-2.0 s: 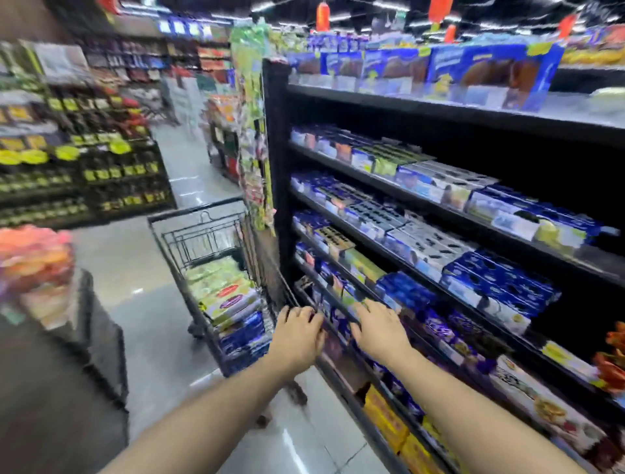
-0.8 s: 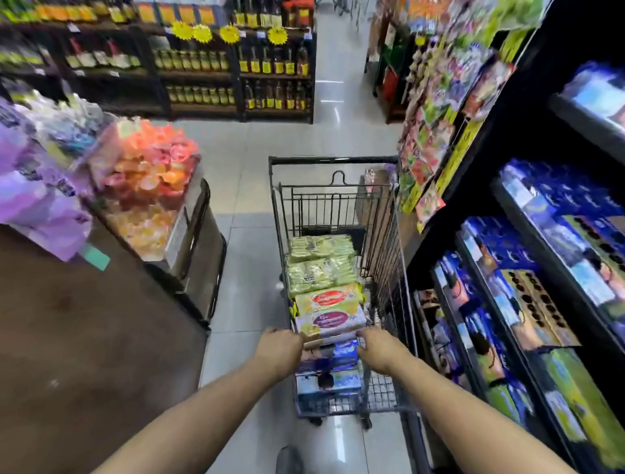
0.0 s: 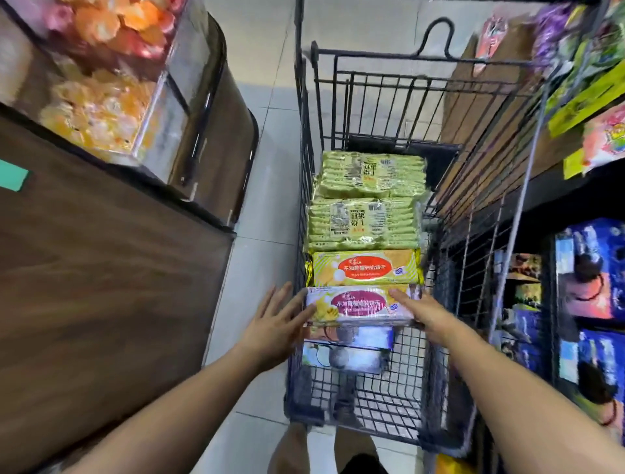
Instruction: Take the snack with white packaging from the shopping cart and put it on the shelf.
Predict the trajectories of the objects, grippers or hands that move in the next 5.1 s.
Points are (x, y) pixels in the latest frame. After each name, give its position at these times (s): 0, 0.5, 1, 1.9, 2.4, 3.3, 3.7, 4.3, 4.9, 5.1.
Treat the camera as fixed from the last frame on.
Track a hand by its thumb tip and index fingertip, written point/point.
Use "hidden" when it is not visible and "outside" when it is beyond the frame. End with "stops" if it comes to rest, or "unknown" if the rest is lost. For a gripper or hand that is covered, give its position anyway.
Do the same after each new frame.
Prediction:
white biscuit pack with purple oval label: (359, 304) (365, 314) (448, 371) hidden hidden hidden hidden hidden hidden hidden
left hand: (298, 340)/(308, 310) (308, 311)/(311, 285) (394, 330)/(376, 322) outside unknown
right hand: (386, 292)/(399, 293) (396, 310)/(407, 293) (506, 406)/(536, 375) unknown

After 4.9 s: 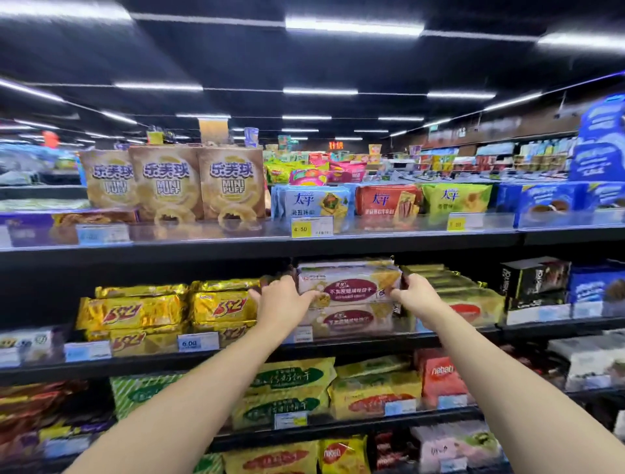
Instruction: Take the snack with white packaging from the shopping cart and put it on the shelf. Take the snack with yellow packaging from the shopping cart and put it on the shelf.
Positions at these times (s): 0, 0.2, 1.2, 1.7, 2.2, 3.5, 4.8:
left hand: (319, 285)/(294, 293) (304, 290)/(288, 298) (294, 343)/(279, 313) outside outside unknown
right hand: (388, 294)/(393, 296) (383, 293)/(387, 301) (373, 324)/(381, 313) (110, 464)/(127, 430) outside unknown

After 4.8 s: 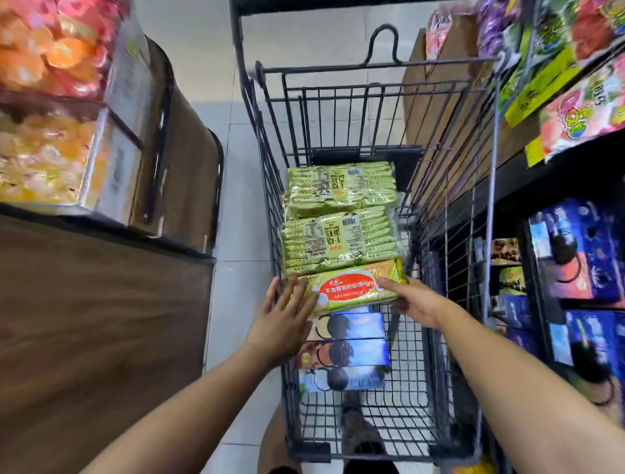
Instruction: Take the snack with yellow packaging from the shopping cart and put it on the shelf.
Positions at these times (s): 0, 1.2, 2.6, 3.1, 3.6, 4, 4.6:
yellow biscuit pack with red oval label: (350, 286) outside hidden hidden hidden hidden hidden
left hand: (309, 324)/(311, 291) outside unknown
right hand: (376, 282)/(389, 278) outside unknown

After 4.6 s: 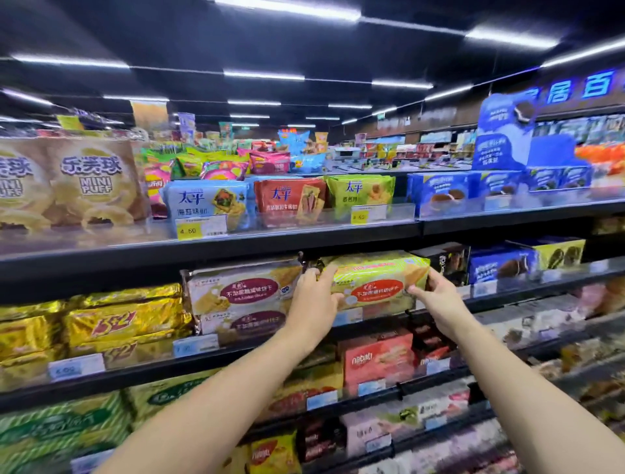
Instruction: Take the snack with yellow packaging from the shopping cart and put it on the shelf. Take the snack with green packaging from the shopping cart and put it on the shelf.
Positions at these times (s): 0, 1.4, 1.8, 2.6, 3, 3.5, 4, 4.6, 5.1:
yellow biscuit pack with red oval label: (376, 283) (368, 272) (368, 272) (368, 272) (368, 272) hidden hidden hidden hidden
left hand: (340, 293)/(333, 266) (357, 322)/(351, 294) (361, 328)/(348, 289) (329, 353)/(328, 323) outside/(104, 463) outside unknown
right hand: (409, 292)/(404, 274) (379, 310)/(383, 291) (376, 306)/(383, 292) (350, 332)/(353, 320) (167, 438)/(179, 414) outside unknown

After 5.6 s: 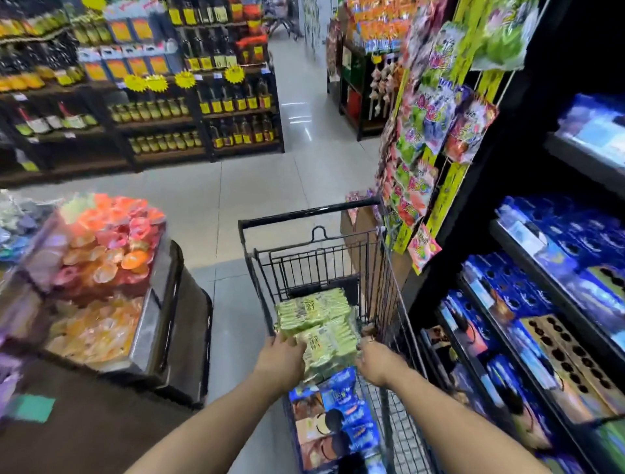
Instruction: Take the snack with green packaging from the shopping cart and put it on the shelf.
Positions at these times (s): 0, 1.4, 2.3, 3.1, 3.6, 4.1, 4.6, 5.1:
green dry cake multipack: (325, 345) (321, 354) (380, 445) outside hidden hidden hidden hidden
left hand: (298, 358)/(298, 347) (296, 333)/(295, 331) (395, 397)/(393, 394) outside unknown
right hand: (357, 359)/(360, 353) (328, 338)/(345, 355) (401, 422)/(390, 425) outside unknown

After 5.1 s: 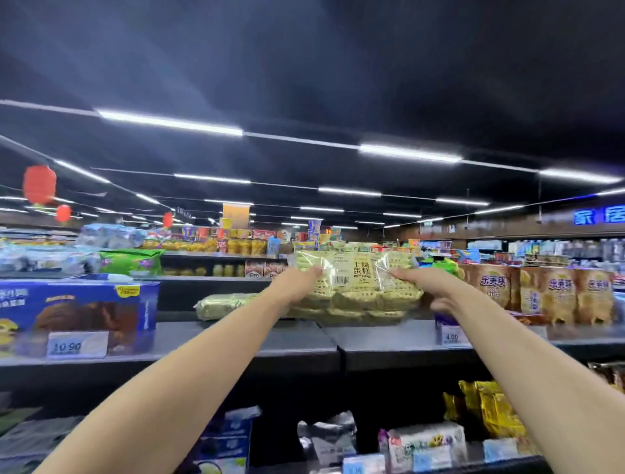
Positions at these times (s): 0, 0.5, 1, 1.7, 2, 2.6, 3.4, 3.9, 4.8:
green dry cake multipack: (355, 277) (367, 296) (374, 292) (397, 308) (394, 309) (409, 324) hidden hidden hidden
left hand: (320, 264)/(299, 276) (337, 289)/(334, 301) (341, 280)/(328, 291) (351, 309)/(324, 287) (354, 315)/(329, 291) outside unknown
right hand: (384, 272)/(391, 277) (389, 293)/(398, 299) (393, 288)/(402, 295) (418, 308)/(408, 280) (405, 307)/(409, 295) outside/(226, 428) unknown

